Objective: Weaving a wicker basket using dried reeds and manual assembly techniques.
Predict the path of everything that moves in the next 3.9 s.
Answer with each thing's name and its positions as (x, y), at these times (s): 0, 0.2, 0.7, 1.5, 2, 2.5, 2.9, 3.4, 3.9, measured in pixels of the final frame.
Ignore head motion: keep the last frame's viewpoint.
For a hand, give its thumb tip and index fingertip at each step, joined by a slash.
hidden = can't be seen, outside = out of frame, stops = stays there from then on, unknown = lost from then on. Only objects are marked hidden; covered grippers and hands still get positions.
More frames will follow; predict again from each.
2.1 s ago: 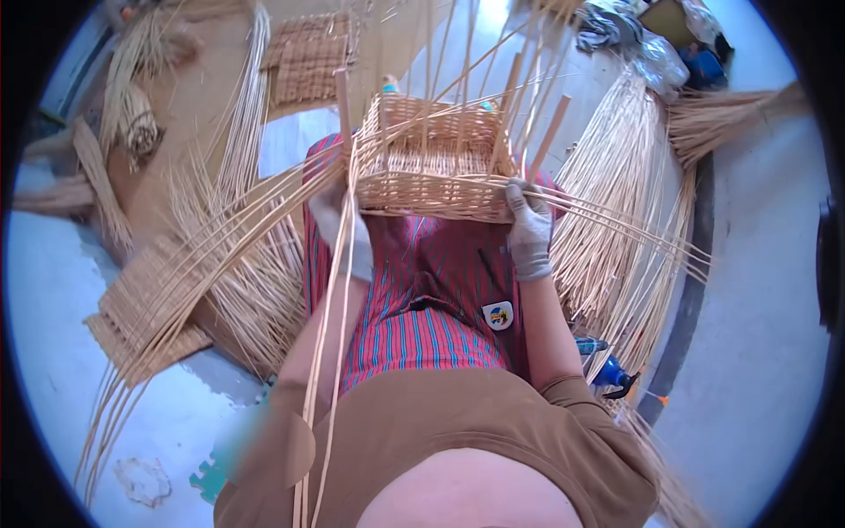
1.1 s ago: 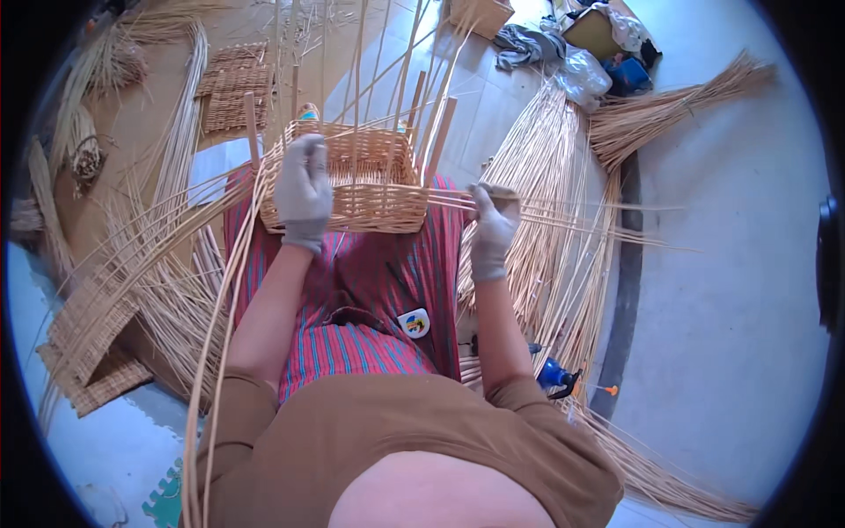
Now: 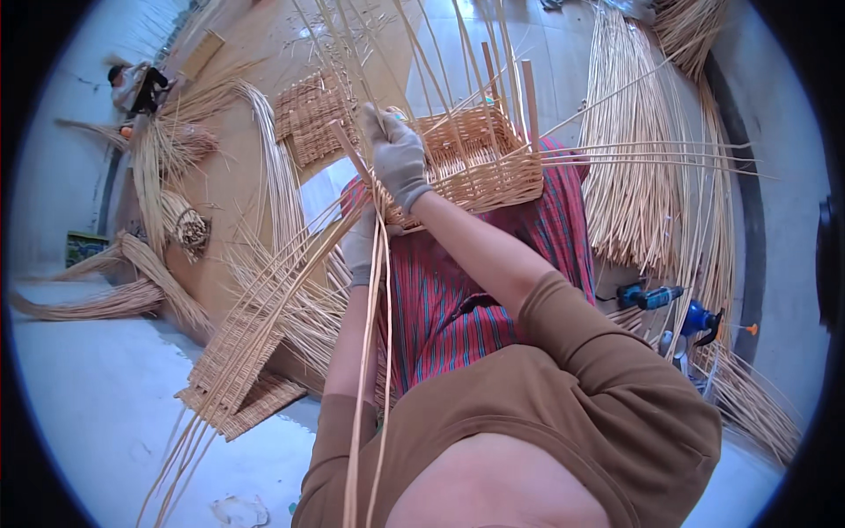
partly woven wicker basket: (459, 165) (460, 167) (448, 169) (452, 167) (450, 169) (441, 165) (435, 186) (426, 175) (439, 169)
left hand: (399, 224)/(380, 206) (383, 208)/(387, 215) (398, 222)/(385, 214) (444, 168)/(440, 186) (478, 159)/(471, 168) (474, 175)/(456, 156) (370, 233)/(372, 234) (384, 229)/(359, 199) (394, 206)/(376, 188)
right hand: (367, 124)/(374, 112) (342, 126)/(349, 127) (490, 147)/(480, 153) (514, 152)/(508, 148) (505, 111)/(509, 78) (500, 174)/(501, 123) (448, 260)/(436, 246) (422, 364)/(432, 343) (497, 161)/(488, 151)

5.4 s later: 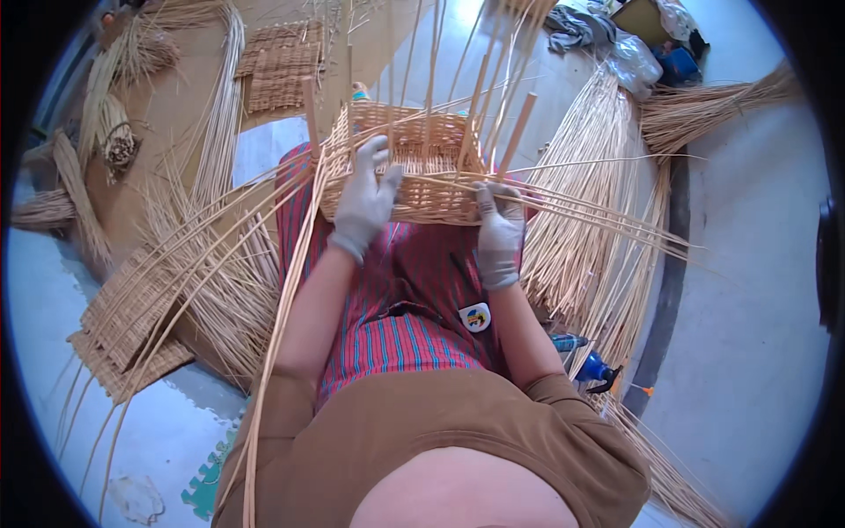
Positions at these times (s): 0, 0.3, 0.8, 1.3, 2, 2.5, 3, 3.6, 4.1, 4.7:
partly woven wicker basket: (404, 164) (405, 165) (414, 167) (406, 163) (395, 167) (411, 167) (421, 171) (409, 166) (412, 169) (414, 171)
left hand: (390, 163)/(393, 163) (405, 161)/(400, 176) (452, 202)/(481, 160) (490, 206)/(502, 157) (519, 139)/(520, 109) (301, 194)/(309, 188) (284, 228)/(296, 214) (379, 164)/(377, 151) (425, 192)/(449, 157) (294, 196)/(299, 201)
right hand: (482, 189)/(485, 186) (436, 87)/(460, 40) (513, 91)/(528, 61) (528, 202)/(536, 180) (482, 164)/(492, 163) (338, 255)/(322, 243) (376, 176)/(370, 157) (404, 91)/(413, 55) (471, 103)/(487, 64) (439, 198)/(438, 163)

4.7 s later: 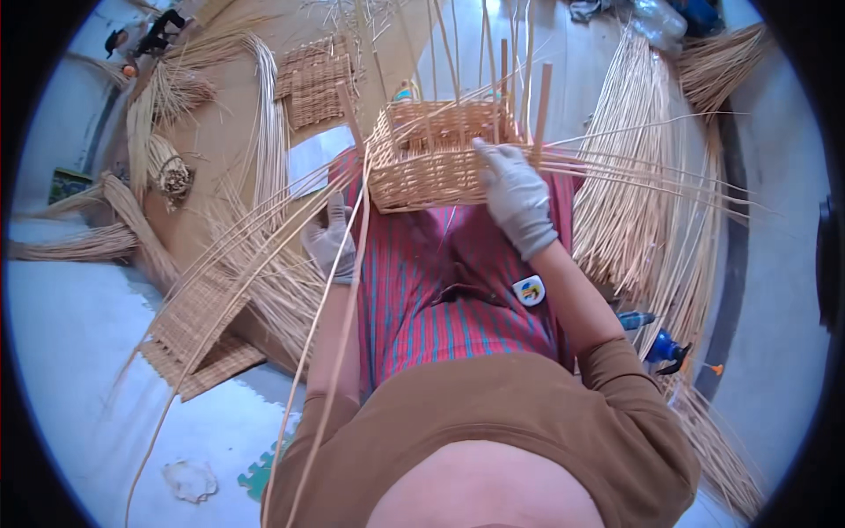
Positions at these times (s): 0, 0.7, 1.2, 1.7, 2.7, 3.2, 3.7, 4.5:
left hand: (338, 197)/(344, 201) (337, 214)/(336, 203) (391, 158)/(367, 144) (408, 175)/(406, 165) (489, 183)/(501, 155) (378, 195)/(363, 167) (376, 193)/(364, 164) (380, 188)/(366, 177)
right hand: (475, 178)/(467, 144) (470, 136)/(462, 132) (427, 81)/(427, 39) (519, 153)/(517, 149) (543, 135)/(556, 114) (370, 102)/(431, 114) (370, 116)/(409, 93) (334, 66)/(347, 39)

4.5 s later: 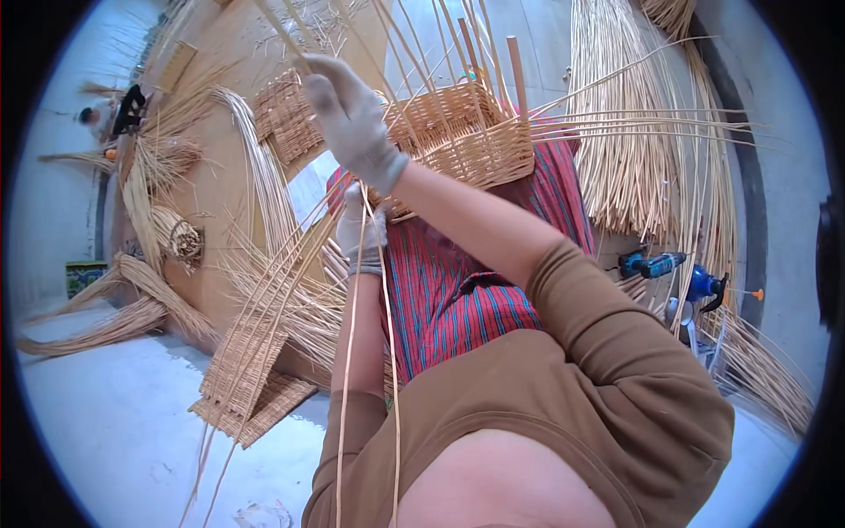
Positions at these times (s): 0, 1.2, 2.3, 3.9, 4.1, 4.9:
partly woven wicker basket: (446, 148) (430, 149) (434, 148) (445, 147) (439, 148) (492, 138)
small white tape measure: (550, 261) (550, 261) (527, 119) hidden (552, 258) (552, 258)
left hand: (387, 196)/(371, 189) (466, 169)/(451, 121) (330, 202)/(327, 196) (321, 157)/(346, 142) (327, 154)/(351, 154) (593, 97)/(562, 111)
right hand: (303, 96)/(308, 66) (480, 96)/(481, 77) (518, 122)/(532, 123) (528, 236)/(528, 223) (524, 161)/(528, 136) (570, 0)/(572, 10)

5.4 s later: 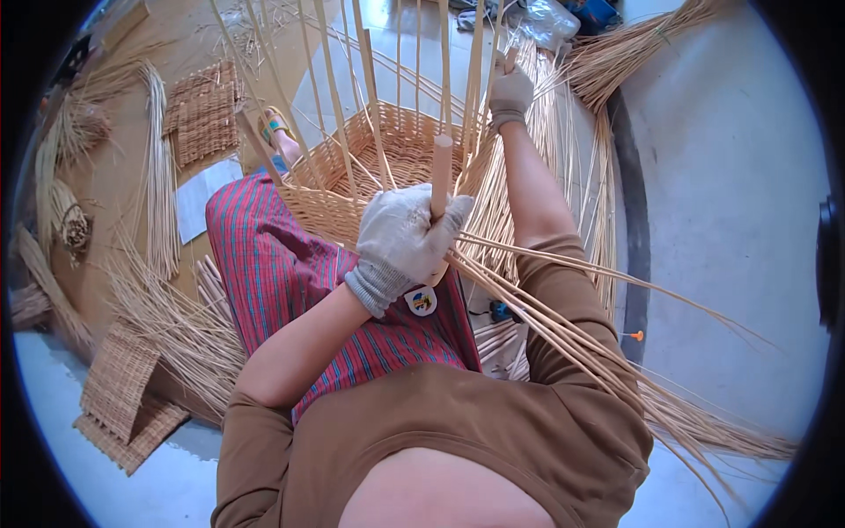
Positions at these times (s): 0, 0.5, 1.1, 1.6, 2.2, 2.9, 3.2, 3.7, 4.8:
partly woven wicker basket: (383, 185) (399, 167) (309, 175) (310, 181) (314, 178) (304, 176) (317, 174) stops
left hand: (466, 201)/(447, 224) (455, 74)/(418, 106) (191, 157)/(216, 161) (223, 206)/(222, 193) (239, 220)/(234, 190) (271, 193)/(253, 179) (267, 191)/(251, 179) (286, 186)/(282, 173) (356, 159)/(345, 136)
right hand: (494, 52)/(497, 71) (485, 34)/(494, 35) (381, 79)/(380, 94) (398, 141)/(419, 122) (228, 317)/(237, 299) (344, 141)/(343, 135) (293, 85)/(291, 54) (384, 162)/(378, 164) (411, 137)/(412, 114)

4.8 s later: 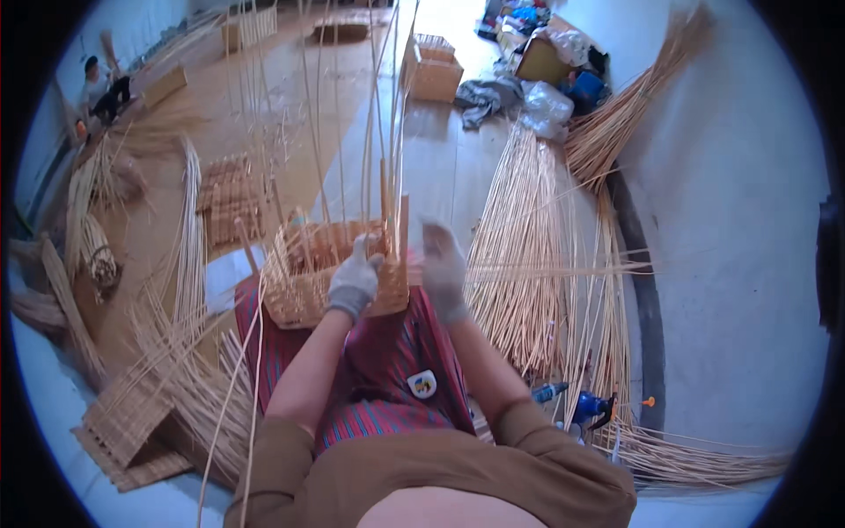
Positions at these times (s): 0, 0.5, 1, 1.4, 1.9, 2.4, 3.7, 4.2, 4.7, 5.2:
left hand: (373, 257)/(364, 236) (400, 280)/(395, 229) (355, 256)/(350, 246) (395, 256)/(382, 233) (275, 301)/(269, 286) (270, 308)/(240, 278) (304, 291)/(297, 285) (274, 302)/(277, 262) (303, 278)/(294, 271) (283, 281)/(263, 263)
right hand: (419, 239)/(420, 218) (474, 222)/(468, 212) (396, 253)/(409, 244) (407, 241)/(421, 241) (272, 352)/(256, 336) (301, 268)/(293, 258) (382, 276)/(390, 231) (272, 364)/(270, 349) (309, 205)/(296, 183) (311, 262)/(319, 246)

